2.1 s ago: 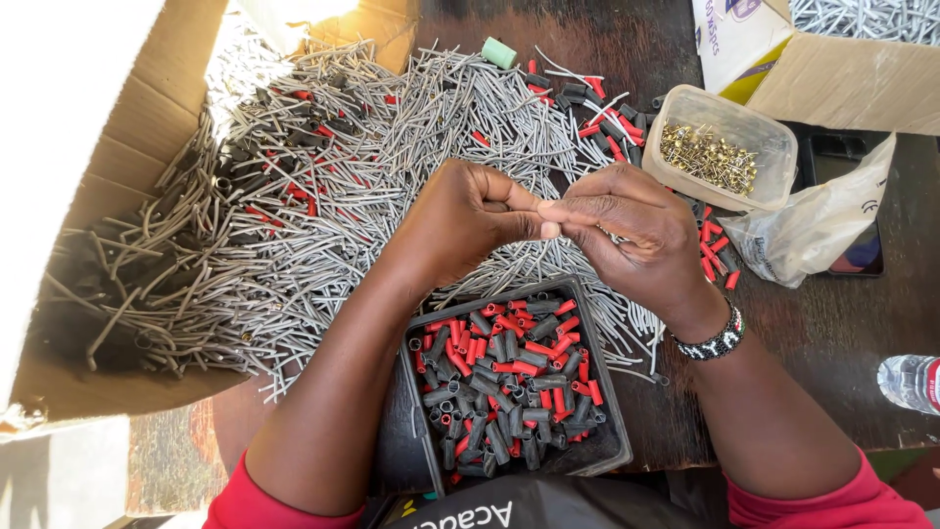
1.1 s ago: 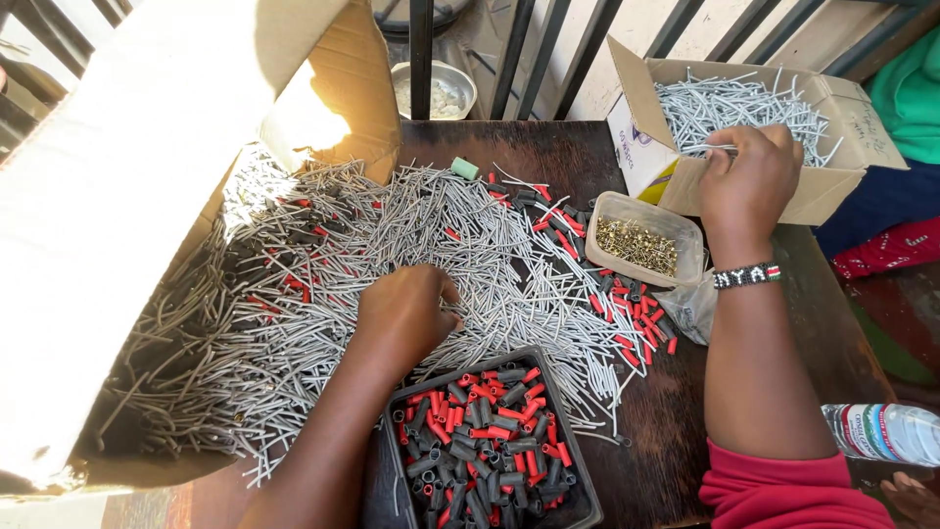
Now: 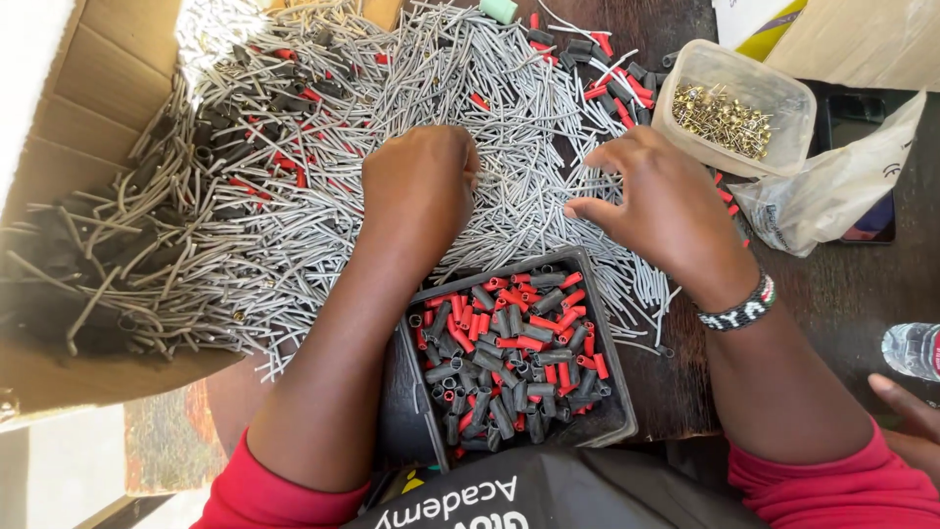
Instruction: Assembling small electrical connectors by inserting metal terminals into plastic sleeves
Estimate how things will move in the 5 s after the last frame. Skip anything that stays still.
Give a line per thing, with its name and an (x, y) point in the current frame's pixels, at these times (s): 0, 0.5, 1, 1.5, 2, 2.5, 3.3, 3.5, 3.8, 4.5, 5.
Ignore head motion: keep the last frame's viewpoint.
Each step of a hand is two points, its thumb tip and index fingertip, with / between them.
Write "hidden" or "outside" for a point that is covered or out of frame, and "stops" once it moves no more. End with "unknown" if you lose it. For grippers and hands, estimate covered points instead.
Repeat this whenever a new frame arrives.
bunch of short grey wires: hidden hidden hidden hidden (577, 152) (577, 166) (599, 168) (571, 181) (621, 142) (604, 187) (651, 164)
left hand: (448, 179)/(467, 182) (478, 177)/(479, 178) (467, 188)/(469, 176) (470, 167)/(483, 165) (562, 161)/(569, 165) (554, 152)/(560, 141) (480, 182)/(500, 183) (501, 171)/(506, 168) (514, 155)/(521, 152) (567, 154)/(577, 129) (506, 205)/(500, 179)
right hand: (567, 209)/(589, 167) (562, 205)/(582, 181) (565, 201)/(569, 178) (581, 169)/(581, 174) (576, 165)/(572, 155) (597, 168)/(563, 145) (549, 203)/(576, 174) (547, 189)/(550, 176) (586, 137)/(585, 138) (622, 134)/(603, 148) (676, 111)/(657, 120)

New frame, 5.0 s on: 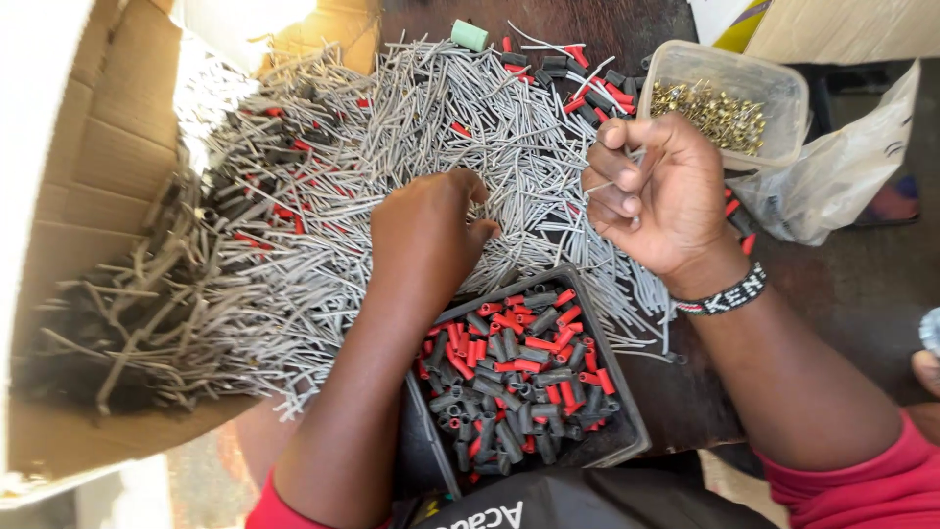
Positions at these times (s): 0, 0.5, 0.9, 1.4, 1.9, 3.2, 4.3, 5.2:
bunch of short grey wires: (617, 179) (633, 162) (640, 204) (615, 201) (593, 206) hidden (542, 186) (555, 165)
small brass terminals: hidden hidden (482, 224) hidden hidden (476, 167) hidden hidden
left hand: (488, 230)/(479, 206) (506, 217)/(482, 203) (498, 227)/(495, 230) (490, 217)/(489, 221) (551, 186)/(550, 178) (487, 175)/(495, 171) (533, 163)/(525, 161) (552, 188)/(532, 173)
right hand: (634, 125)/(615, 136) (632, 117)/(605, 107) (617, 127)/(596, 127) (587, 141)/(564, 162) (546, 197)/(531, 215) (552, 192)/(549, 185) (558, 190)/(527, 196) (559, 188)/(542, 192)

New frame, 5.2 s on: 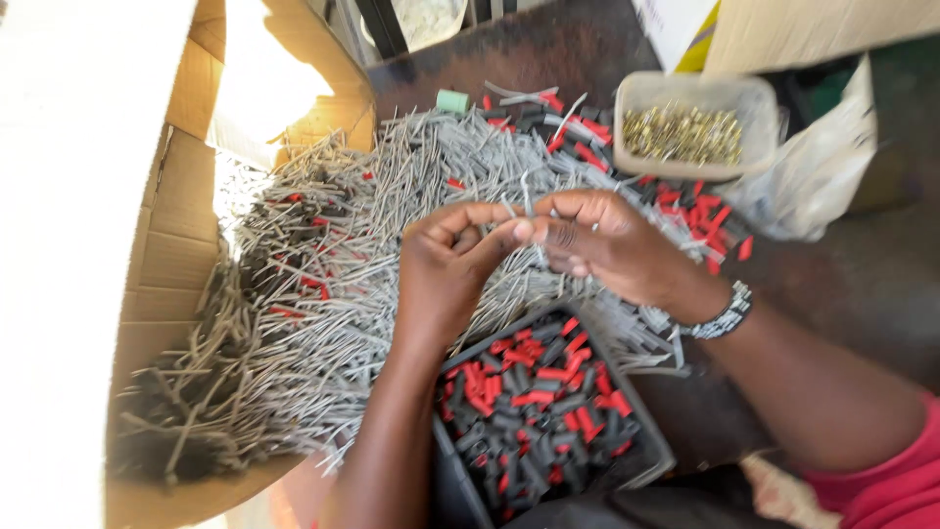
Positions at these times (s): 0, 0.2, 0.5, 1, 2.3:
bunch of short grey wires: (529, 213) (582, 164) outside outside hidden
left hand: (528, 234)/(510, 222) (495, 256)/(472, 231) (481, 283)/(454, 242) (462, 290)/(469, 277) (434, 251)/(444, 253)
right hand: (536, 232)/(523, 237) (582, 176)/(561, 186) outside outside (588, 229)/(588, 236)

